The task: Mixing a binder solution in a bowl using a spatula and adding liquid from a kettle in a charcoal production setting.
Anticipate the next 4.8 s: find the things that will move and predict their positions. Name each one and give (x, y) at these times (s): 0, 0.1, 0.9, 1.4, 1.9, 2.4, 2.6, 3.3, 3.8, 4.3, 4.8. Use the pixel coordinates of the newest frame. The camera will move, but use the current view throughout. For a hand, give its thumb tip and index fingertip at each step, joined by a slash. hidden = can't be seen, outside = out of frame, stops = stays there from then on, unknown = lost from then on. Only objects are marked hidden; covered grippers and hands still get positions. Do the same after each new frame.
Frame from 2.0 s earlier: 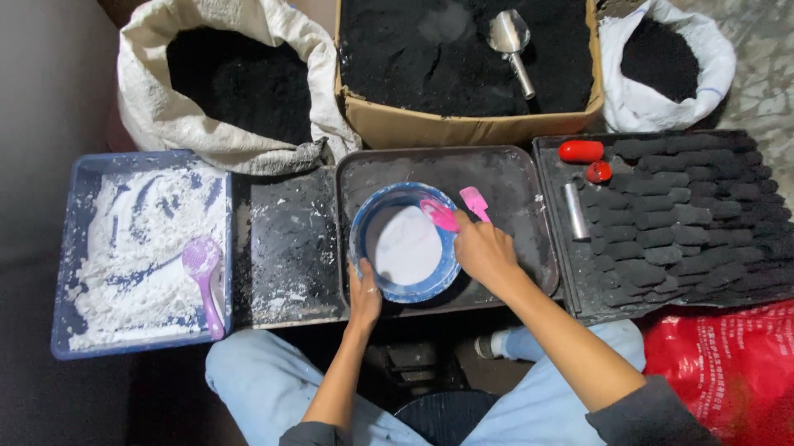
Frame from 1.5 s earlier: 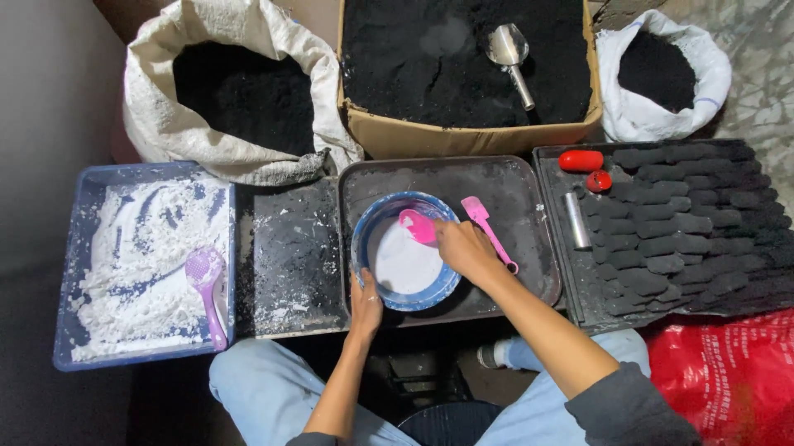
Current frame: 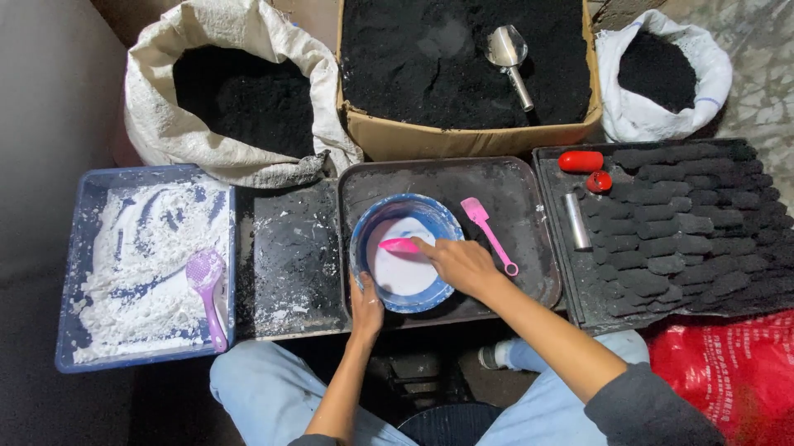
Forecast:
pink plastic ladle spoon: (407, 247) (403, 254) (436, 237) (392, 270) (437, 244) (388, 274) (417, 282) (397, 242) (410, 288) (418, 237) (390, 286)
left hand: (362, 272)/(357, 259) (362, 269)/(358, 257) (359, 263)/(356, 255) (361, 268)/(360, 257) (360, 265)/(359, 254) (353, 271)/(352, 262) (357, 272)/(351, 262) (356, 274)/(353, 261) (343, 277)/(343, 263) (349, 278)/(352, 263) (345, 268)/(346, 253)
right hand: (433, 256)/(415, 247) (437, 264)/(415, 252) (467, 254)/(450, 241) (421, 277)/(417, 277) (466, 261)/(448, 246) (420, 285)/(408, 279) (452, 293)/(433, 278) (423, 253)/(410, 246) (444, 301)/(425, 286) (446, 255)/(432, 239) (424, 295)/(404, 281)

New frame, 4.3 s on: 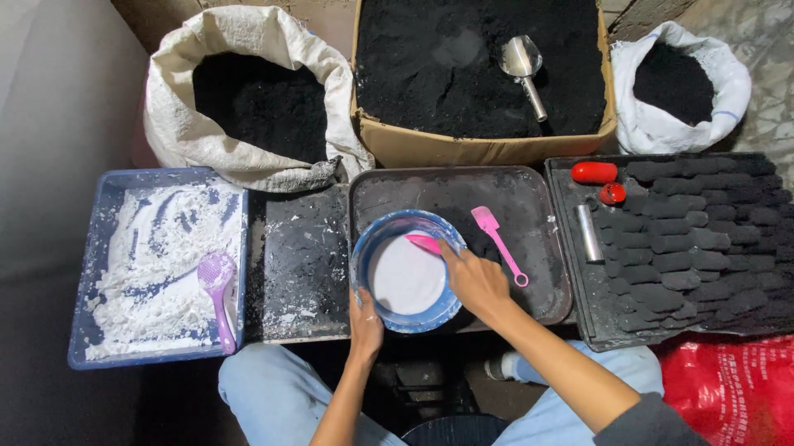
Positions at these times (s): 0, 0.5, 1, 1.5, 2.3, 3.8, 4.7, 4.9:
pink plastic ladle spoon: (429, 244) (400, 293) (429, 273) (427, 230) (453, 264) (399, 262) (428, 258) (429, 241)
blue mixing bowl: (409, 270) (406, 260) (404, 252) (408, 256) (416, 259) (414, 257) (409, 255) (416, 259)
left hand: (359, 284)/(362, 268) (356, 274)/(356, 258) (355, 268)/(357, 253) (358, 271)/(356, 258) (368, 274)/(364, 260) (369, 273)/(366, 260) (360, 271)/(359, 257) (369, 272)/(368, 257)
right hand: (457, 264)/(443, 247) (434, 303)/(414, 288) (463, 294)/(446, 275) (452, 250)/(441, 236) (471, 285)/(464, 270) (421, 274)/(412, 272) (454, 273)/(441, 261) (452, 256)/(441, 244)

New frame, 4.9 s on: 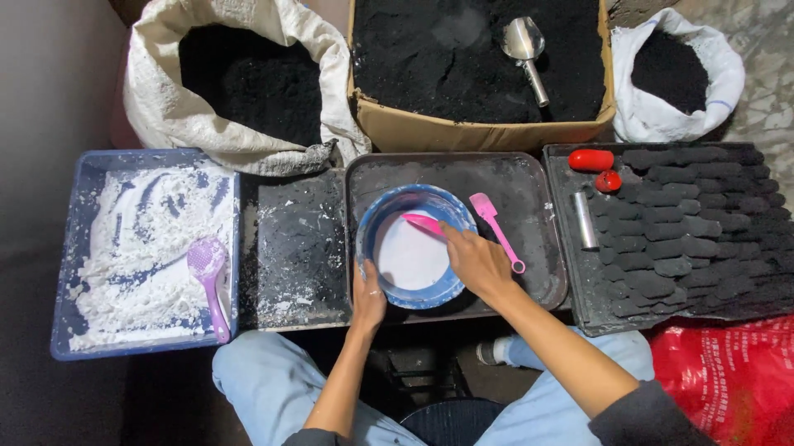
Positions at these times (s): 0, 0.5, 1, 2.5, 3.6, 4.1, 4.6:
pink plastic ladle spoon: (429, 227) (414, 263) (427, 280) (442, 236) (406, 254) (445, 247) (441, 264)
left hand: (369, 258)/(366, 243) (370, 261)/(368, 248) (368, 262)/(366, 248) (359, 264)/(353, 249) (368, 269)/(362, 257) (361, 261)/(352, 250) (364, 267)/(355, 255)
right hand: (452, 242)/(441, 230) (444, 275)/(430, 265) (455, 289)/(441, 279) (466, 256)/(454, 241) (417, 269)/(408, 257) (457, 260)/(452, 250) (451, 284)/(445, 271)

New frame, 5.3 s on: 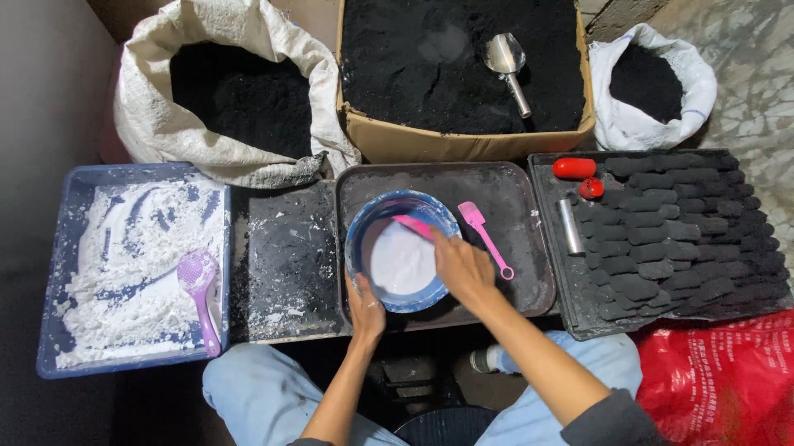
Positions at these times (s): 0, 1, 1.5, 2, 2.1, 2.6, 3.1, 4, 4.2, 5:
pink plastic ladle spoon: (421, 228) (392, 280) (430, 235) (401, 283) (392, 274) (416, 221) (391, 277) (401, 280) (391, 263) (392, 283)
right hand: (439, 247)/(428, 236) (407, 296)/(397, 284) (454, 257)/(442, 242) (415, 303)/(409, 287) (404, 293)/(398, 279) (442, 241)/(429, 226) (410, 293)/(400, 283) (423, 298)/(413, 284) (413, 280)/(402, 268) (416, 298)/(407, 286)

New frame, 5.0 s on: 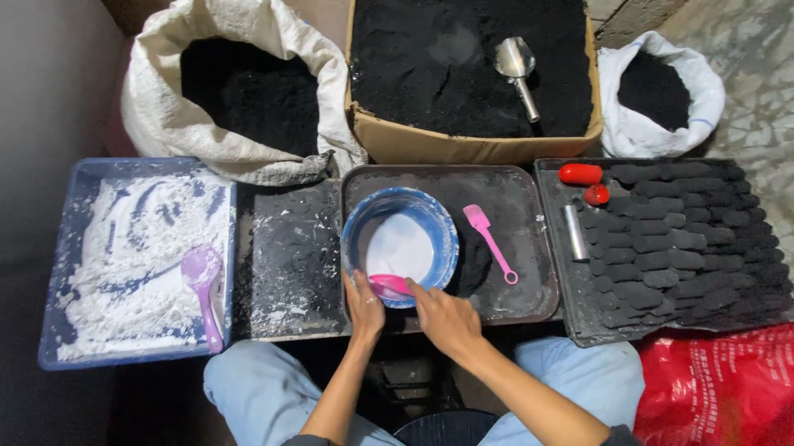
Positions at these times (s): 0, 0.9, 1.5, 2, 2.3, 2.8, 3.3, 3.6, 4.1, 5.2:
pink plastic ladle spoon: (396, 285) (396, 273) (419, 268) (388, 242) (424, 226) (389, 272) (425, 227) (410, 278) (412, 219) (426, 244)
right hand: (419, 300)/(410, 287) (420, 289)/(409, 275) (429, 284)/(418, 274) (406, 260)/(393, 246) (446, 246)/(435, 230) (410, 289)/(400, 280) (450, 246)/(438, 233) (431, 296)/(420, 286) (438, 241)/(426, 227) (440, 264)/(428, 246)

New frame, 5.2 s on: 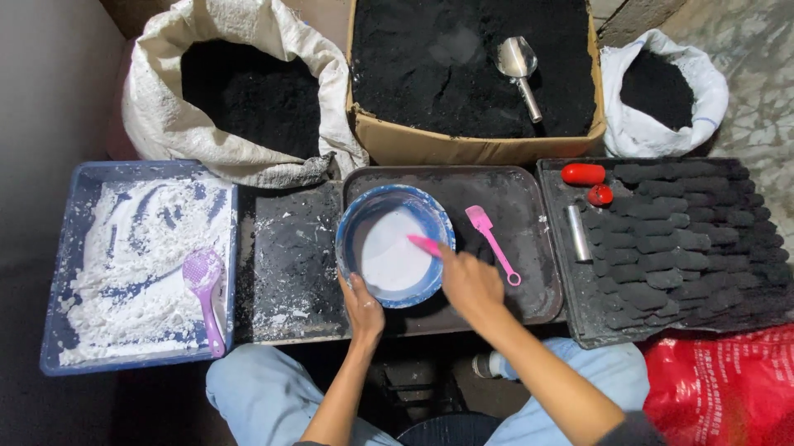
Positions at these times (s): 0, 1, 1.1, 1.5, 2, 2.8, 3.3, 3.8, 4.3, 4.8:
pink plastic ladle spoon: (429, 247) (422, 269) (405, 280) (405, 225) (412, 281) (422, 272) (399, 245) (409, 250) (409, 264) (409, 264)
blue mixing bowl: (396, 245) (397, 246) (397, 246) (405, 252) (401, 247) (397, 249) (397, 250) (386, 246) (391, 251) (386, 261)
left hand: (351, 275)/(343, 261) (353, 275)/(343, 263) (354, 274)/(343, 265) (360, 274)/(352, 259) (355, 272)/(348, 254) (352, 274)/(344, 260) (352, 281)/(344, 267) (341, 274)/(332, 262) (346, 281)/(335, 267) (338, 288)/(335, 269)
right hand: (444, 266)/(432, 249) (438, 290)/(426, 276) (427, 299)/(415, 286) (430, 246)/(420, 232) (434, 299)/(423, 287) (443, 289)/(431, 281) (414, 258)/(412, 249) (436, 268)/(439, 249) (225, 348)/(248, 329) (183, 338)/(222, 314)

